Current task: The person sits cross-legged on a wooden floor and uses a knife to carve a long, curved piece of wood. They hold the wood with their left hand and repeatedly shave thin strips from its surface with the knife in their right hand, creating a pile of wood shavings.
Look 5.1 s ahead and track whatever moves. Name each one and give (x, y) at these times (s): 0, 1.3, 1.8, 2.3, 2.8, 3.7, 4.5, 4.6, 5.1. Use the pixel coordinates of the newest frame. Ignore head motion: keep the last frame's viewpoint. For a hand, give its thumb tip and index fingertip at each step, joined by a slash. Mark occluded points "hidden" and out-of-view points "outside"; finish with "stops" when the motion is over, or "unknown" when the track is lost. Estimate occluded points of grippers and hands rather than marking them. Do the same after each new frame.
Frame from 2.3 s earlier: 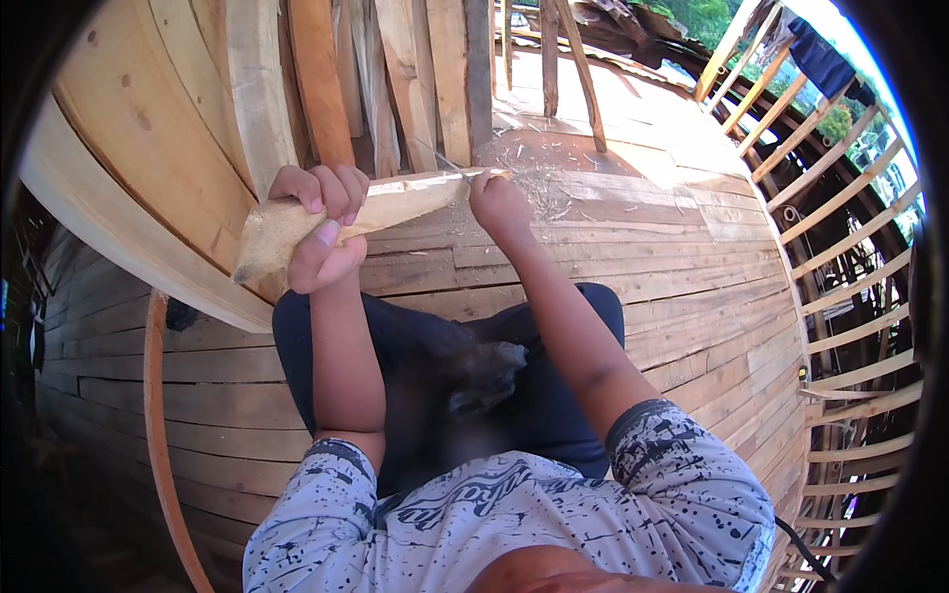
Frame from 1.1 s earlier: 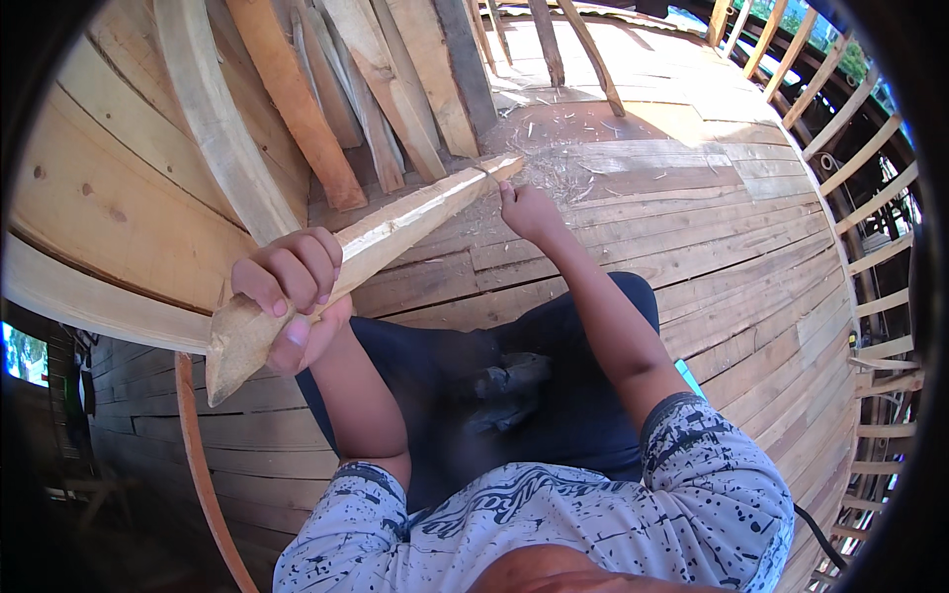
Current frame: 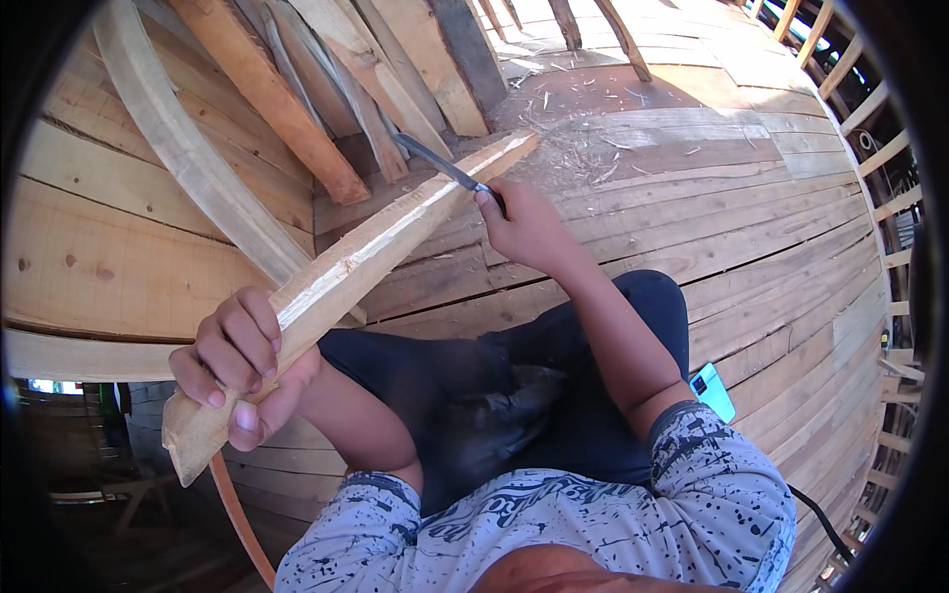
long curved piece of pale wood: (356, 264) (354, 259) (354, 262) (336, 263) (351, 264) (347, 256) (352, 259) (350, 259) (341, 264)
steel knife with dark handle: (457, 175) (435, 180) (443, 177) (406, 213) (426, 183) (425, 191) (440, 177) stops
left hand: (249, 412)/(220, 400) (245, 404)/(213, 395) (249, 408)/(218, 398) (228, 388)/(199, 377) (244, 403)/(210, 393) (234, 390)/(203, 379) (239, 400)/(205, 384) (235, 394)/(201, 381) (234, 389)/(202, 377)
right hand: (482, 193)/(488, 204) (453, 197)/(473, 219) (451, 197)/(475, 219) (429, 222)/(455, 244) (452, 192)/(472, 217) (443, 210)/(470, 228) (454, 192)/(472, 211) (455, 189)/(474, 210) (465, 185)/(481, 191)

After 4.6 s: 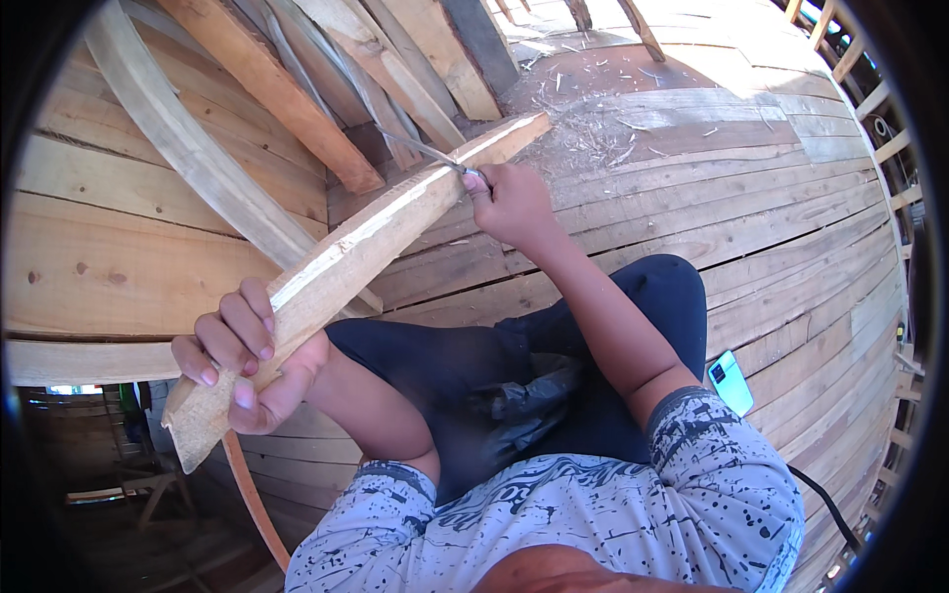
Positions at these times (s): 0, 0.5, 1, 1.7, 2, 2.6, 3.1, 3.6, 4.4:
steel knife with dark handle: (449, 162) (454, 159) (458, 155) (459, 141) (468, 144) (465, 153) (521, 91) (501, 122) (480, 130)
right hand: (468, 174)/(488, 195) (478, 170)/(496, 175) (467, 166)/(492, 200) (469, 154)/(501, 187) (475, 155)/(508, 187) (474, 151)/(505, 195) (533, 113)/(549, 151) (525, 132)/(533, 148) (501, 137)/(515, 165)

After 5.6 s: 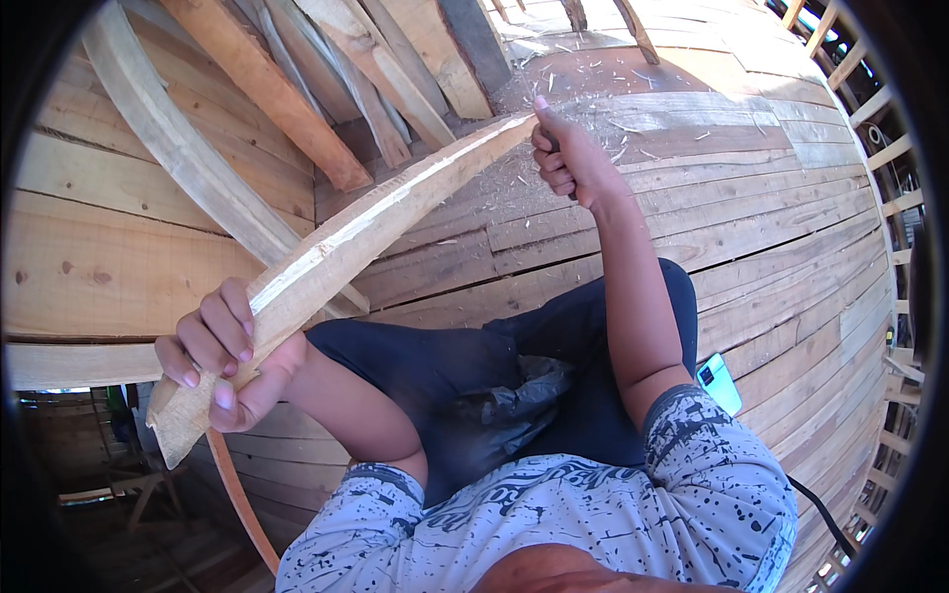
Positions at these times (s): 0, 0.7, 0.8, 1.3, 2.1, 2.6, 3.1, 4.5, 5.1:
long curved piece of pale wood: (341, 246) (343, 242) (338, 244) (307, 207) (378, 199) (394, 209) (443, 207) (432, 203) (435, 215)
steel knife with dark handle: (541, 114) (554, 104) (546, 105) (517, 111) (450, 141) (466, 129) (489, 125) (487, 125) (503, 123)
left hand: (225, 392)/(193, 382) (216, 384)/(187, 370) (212, 384)/(182, 363) (161, 281)/(179, 229) (258, 250)/(255, 248) (304, 246)/(281, 247) (366, 266)/(322, 253) (353, 260)/(313, 251) (357, 284)/(308, 272)
right hand: (535, 104)/(553, 151) (546, 131)/(559, 130) (547, 128)/(560, 128) (519, 133)/(523, 133) (494, 138)/(489, 178) (504, 135)/(499, 174) (524, 134)/(519, 172) (529, 136)/(526, 156) (543, 142)/(540, 165)

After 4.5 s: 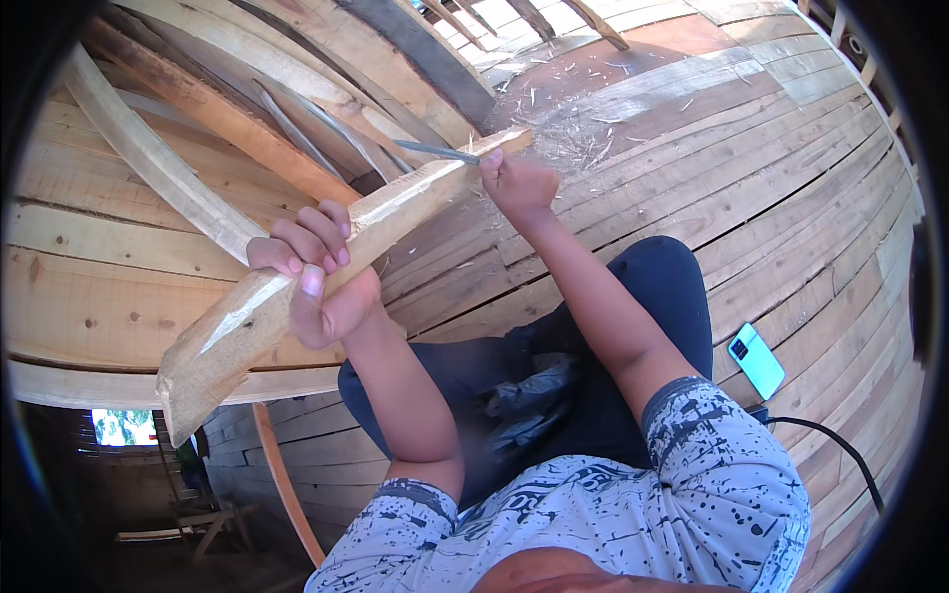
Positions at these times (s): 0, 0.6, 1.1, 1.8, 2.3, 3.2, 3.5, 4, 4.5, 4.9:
long curved piece of pale wood: (363, 230) (371, 237) (365, 223) (364, 235) (365, 239) (344, 255) (343, 281) (342, 279) (348, 261) (350, 247)
steel knife with dark handle: (458, 156) (477, 149) (493, 128) (455, 147) (452, 154) (756, 81) (548, 9) (459, 185) (445, 194) (415, 200)
left hand: (317, 274)/(295, 272) (323, 289)/(296, 286) (307, 272)/(288, 271) (311, 290)/(293, 287) (309, 296)/(290, 294) (307, 309)/(289, 306) (322, 324)/(306, 321) (318, 322)/(303, 320) (311, 314)/(291, 313) (311, 300)/(288, 298)
right hand: (494, 155)/(502, 173) (514, 157)/(522, 178) (508, 145)/(507, 163) (460, 163)/(492, 190) (464, 156)/(495, 194) (699, 70)/(648, 86) (550, 17)/(574, 27) (471, 196)/(497, 215) (468, 182)/(481, 212) (460, 182)/(473, 216)

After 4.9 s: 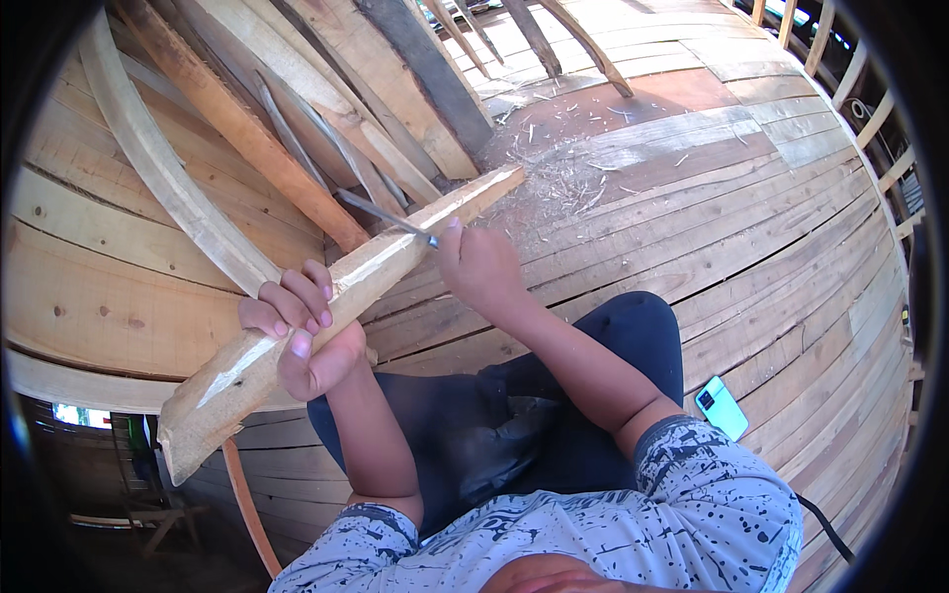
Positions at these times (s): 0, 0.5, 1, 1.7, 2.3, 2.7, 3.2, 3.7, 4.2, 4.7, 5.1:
long curved piece of pale wood: (351, 283) (382, 249) (402, 253) (358, 272) (349, 270) (343, 276) stops
steel knife with dark handle: (411, 228) (395, 230) (507, 188) (425, 218) (426, 213) (432, 212) (432, 212) (461, 190) (439, 201) (439, 200) (454, 212)
left hand: (305, 336)/(280, 329) (275, 325)/(254, 319) (291, 354)/(269, 352) (273, 348)/(258, 344) (267, 340)/(254, 337) (273, 340)/(255, 335) (274, 340)/(256, 335) (270, 337)/(254, 334) (275, 345)/(259, 340) stops
right hand: (461, 217)/(467, 252) (443, 221)/(448, 255) (515, 194)/(509, 215) (453, 211)/(463, 242) (457, 211)/(466, 240) (467, 203)/(478, 223) (466, 204)/(473, 225) (456, 197)/(465, 207) (436, 220)/(470, 233) (443, 202)/(477, 236) (455, 198)/(480, 237)

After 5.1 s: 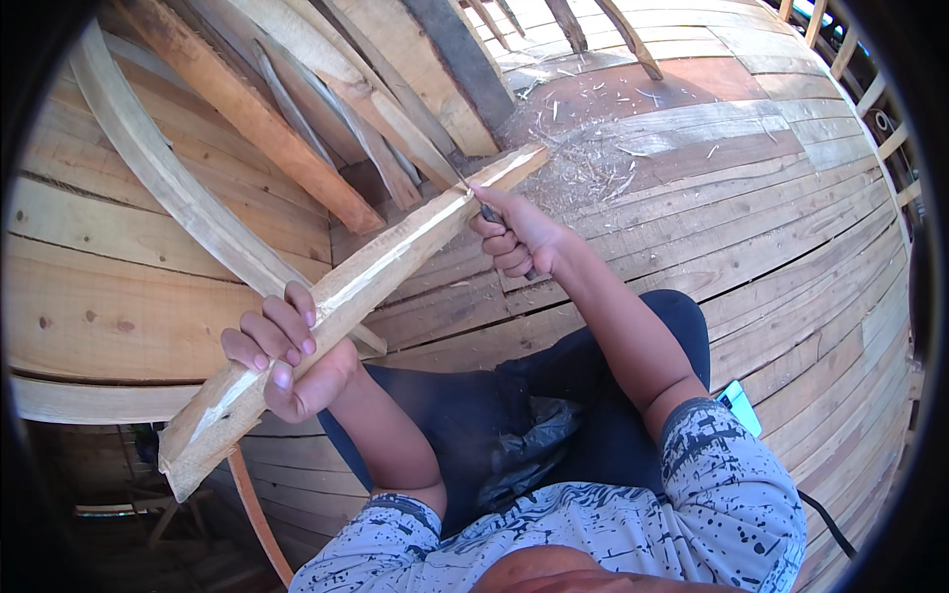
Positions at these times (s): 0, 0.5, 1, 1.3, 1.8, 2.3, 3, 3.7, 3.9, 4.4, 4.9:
long curved piece of pale wood: (356, 283) (346, 291) (353, 287) (355, 289) (348, 289) (353, 288) (340, 278) (353, 292) (361, 288) (382, 300) (386, 290)
steel knife with dark handle: (477, 199) (463, 180) (475, 196) (485, 201) (458, 181) (473, 194) (532, 144) (449, 208) (465, 193) stops
left hand: (280, 369)/(260, 365) (279, 367)/(260, 362) (280, 368)/(259, 364) (284, 371)/(264, 368) (281, 369)/(261, 365) (281, 371)/(262, 369) (258, 346)/(245, 346) (276, 364)/(254, 359) (281, 363)/(257, 358) (306, 378)/(275, 372) (300, 380)/(274, 376)
right hand: (478, 183)/(507, 228) (464, 196)/(503, 229) (477, 184)/(510, 227) (482, 189)/(518, 228) (470, 195)/(506, 231) (479, 191)/(518, 228) (529, 163)/(537, 191) (480, 205)/(488, 240) (482, 200)/(490, 234) (503, 188)/(507, 218) (492, 196)/(496, 228)

